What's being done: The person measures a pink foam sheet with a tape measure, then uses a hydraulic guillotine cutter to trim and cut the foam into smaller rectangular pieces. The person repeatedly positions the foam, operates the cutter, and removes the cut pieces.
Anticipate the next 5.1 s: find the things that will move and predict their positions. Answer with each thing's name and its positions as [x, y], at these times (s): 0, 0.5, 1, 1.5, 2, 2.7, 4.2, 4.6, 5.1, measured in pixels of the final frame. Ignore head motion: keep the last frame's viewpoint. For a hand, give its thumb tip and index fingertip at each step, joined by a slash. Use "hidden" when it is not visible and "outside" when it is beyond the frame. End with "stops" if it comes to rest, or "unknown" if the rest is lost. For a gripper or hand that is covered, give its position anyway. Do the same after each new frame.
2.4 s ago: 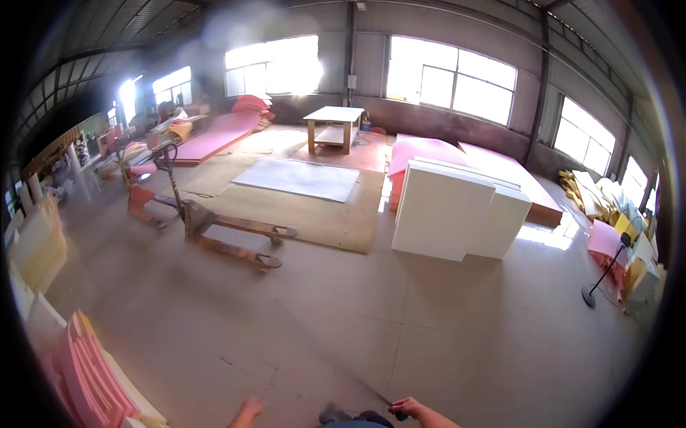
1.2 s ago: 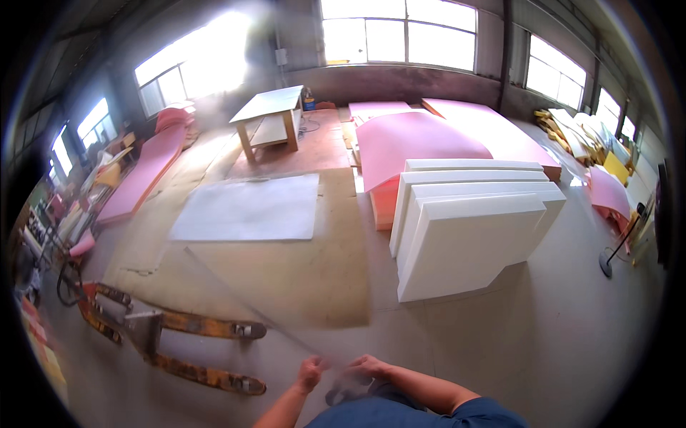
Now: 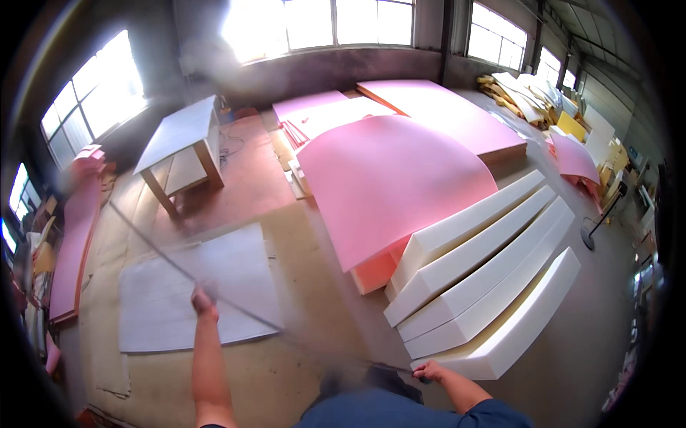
tape measure: [423, 377] [405, 340] [407, 310] [397, 291] [402, 282] [396, 279] [354, 386] [386, 423] outside
left hand: [198, 281]/[205, 278] [305, 220]/[311, 222] [351, 193]/[352, 195] [358, 199]/[358, 201] [358, 198]/[357, 199] [358, 198]/[357, 200] [380, 388]/[376, 395] outside outside
right hand: [414, 374]/[412, 372] [401, 341]/[400, 341] [409, 325]/[408, 328] [406, 315]/[405, 319] [403, 297]/[402, 302] [397, 281]/[395, 285] [367, 388]/[370, 379] [387, 415]/[392, 414] outside

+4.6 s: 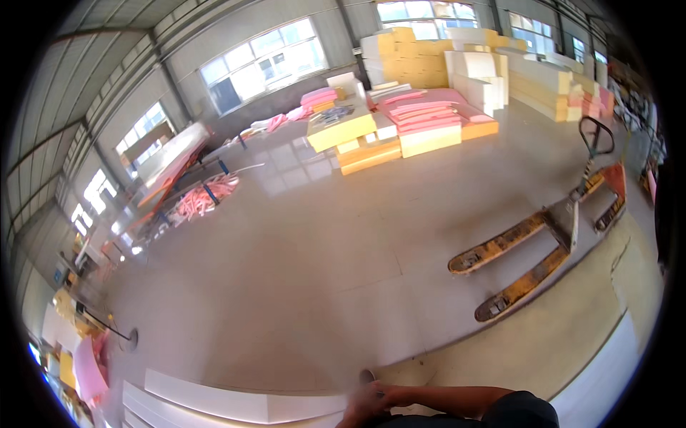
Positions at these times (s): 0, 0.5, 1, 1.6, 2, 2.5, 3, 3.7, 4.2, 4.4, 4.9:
tape measure: [378, 397] [347, 315] [348, 249] [356, 200] [361, 195] [319, 152] [321, 139] hidden hidden hidden hidden
left hand: [379, 393]/[381, 383] [305, 293]/[306, 295] [304, 271]/[306, 270] [281, 246]/[279, 249] [294, 176]/[294, 178] [270, 189]/[269, 193] [266, 158]/[266, 159] [267, 152]/[266, 155] [263, 140]/[263, 143] [263, 139]/[264, 141] [253, 140]/[253, 141]
right hand: [375, 408]/[370, 405] [343, 323]/[345, 323] [345, 256]/[338, 252] [350, 199]/[354, 201] [357, 195]/[359, 196] [317, 152]/[321, 154] [320, 139]/[322, 140] [323, 130]/[324, 131] [294, 124]/[294, 125] [298, 130]/[299, 131] [281, 127]/[282, 127]

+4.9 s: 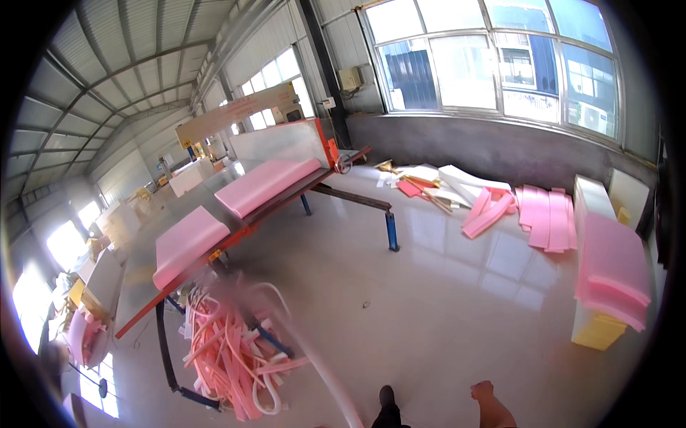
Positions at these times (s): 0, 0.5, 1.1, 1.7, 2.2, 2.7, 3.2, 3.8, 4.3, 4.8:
wide folded pink foam sheet: [268, 184] [268, 184] [268, 184] [268, 184] [268, 184] [264, 193] [262, 198] [192, 150] [250, 173] [255, 198]
left hand: outside [324, 338]/[324, 339] [324, 301]/[324, 305] [289, 248]/[290, 252] [280, 234]/[280, 237] [250, 222]/[255, 225] [244, 223]/[244, 226] [188, 114]/[185, 113] [274, 159]/[276, 157] [269, 210]/[268, 213]
right hand: [469, 396]/[470, 396] [432, 328]/[433, 330] [365, 233]/[366, 235] [369, 240]/[371, 241] [331, 198]/[332, 196] [314, 178]/[309, 170] [312, 184]/[309, 183] [228, 182]/[227, 181] [244, 193]/[243, 195] [291, 196]/[293, 201]

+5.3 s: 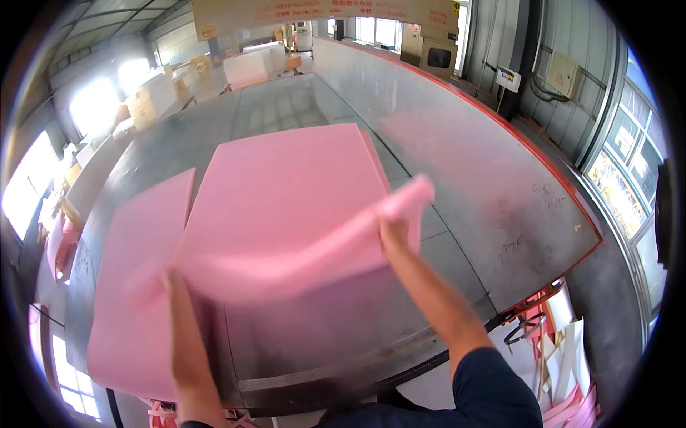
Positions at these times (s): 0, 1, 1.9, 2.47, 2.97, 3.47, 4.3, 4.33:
wide folded pink foam sheet: [295, 209] [351, 223] [362, 242] [390, 238] [389, 233] [370, 235] [340, 240] [340, 241]
left hand: [169, 261]/[169, 259] [262, 308]/[261, 306] [276, 342]/[276, 340] [265, 334]/[269, 330] [272, 338]/[279, 335] [250, 349]/[253, 351] [219, 302]/[217, 303] [219, 302]/[217, 303]
right hand: [380, 216]/[391, 219] [432, 270]/[438, 267] [450, 299]/[453, 297] [449, 295]/[449, 296] [447, 298]/[448, 299] [449, 301]/[447, 308] [430, 310]/[433, 315] [430, 310]/[433, 315]

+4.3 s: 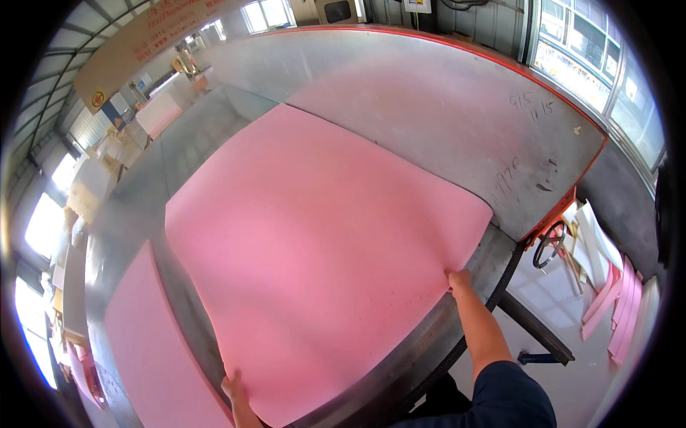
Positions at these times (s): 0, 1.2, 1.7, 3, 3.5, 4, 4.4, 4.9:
wide folded pink foam sheet: [317, 253] [316, 252] [319, 253] [474, 202] stops
grey metal guide fence with orange frame: [439, 113] [439, 113] [439, 113] [453, 136] [457, 152] [475, 139] [485, 156] [490, 161]
metal handwheel: [550, 244] [550, 244] [550, 244] [550, 244] [550, 244] [547, 235] [548, 241] [536, 253]
left hand: [238, 370]/[236, 370] [223, 375]/[221, 374] [231, 378]/[222, 382] [521, 62]/[514, 67] [524, 62]/[517, 70] [518, 55]/[514, 62] [540, 74]/[530, 82] [540, 78]/[525, 81]
right hand: [445, 269]/[449, 271] [448, 265]/[451, 267] [452, 270]/[453, 276] [527, 196]/[528, 197] [524, 206]/[517, 200] [551, 216]/[552, 222] [551, 234]/[559, 229] [538, 231]/[540, 234]

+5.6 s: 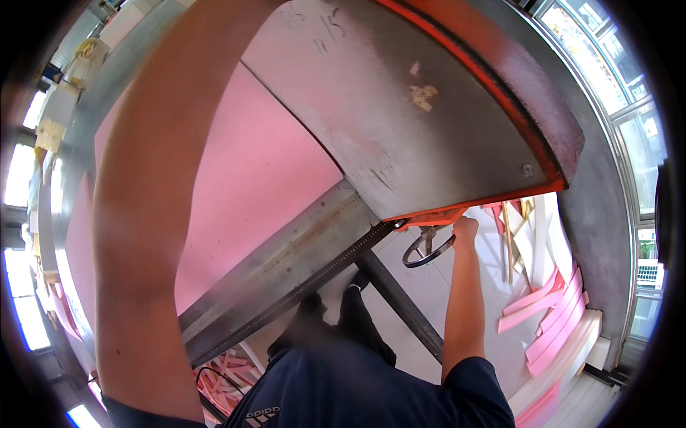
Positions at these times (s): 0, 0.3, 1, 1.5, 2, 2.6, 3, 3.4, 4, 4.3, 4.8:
grey metal guide fence with orange frame: [402, 112] [400, 106] [390, 106] [381, 96] [401, 101] [391, 108] [389, 109] [385, 111] [387, 114] [391, 116] [378, 122]
right hand: [460, 218]/[455, 221] [459, 213]/[455, 216] [455, 219]/[453, 221] [451, 223]/[458, 223] [457, 209]/[455, 215] [449, 230]/[450, 233] [447, 233]/[447, 236] [447, 233]/[446, 236] [447, 234]/[447, 237] [446, 234]/[447, 237] [439, 170]/[441, 167]

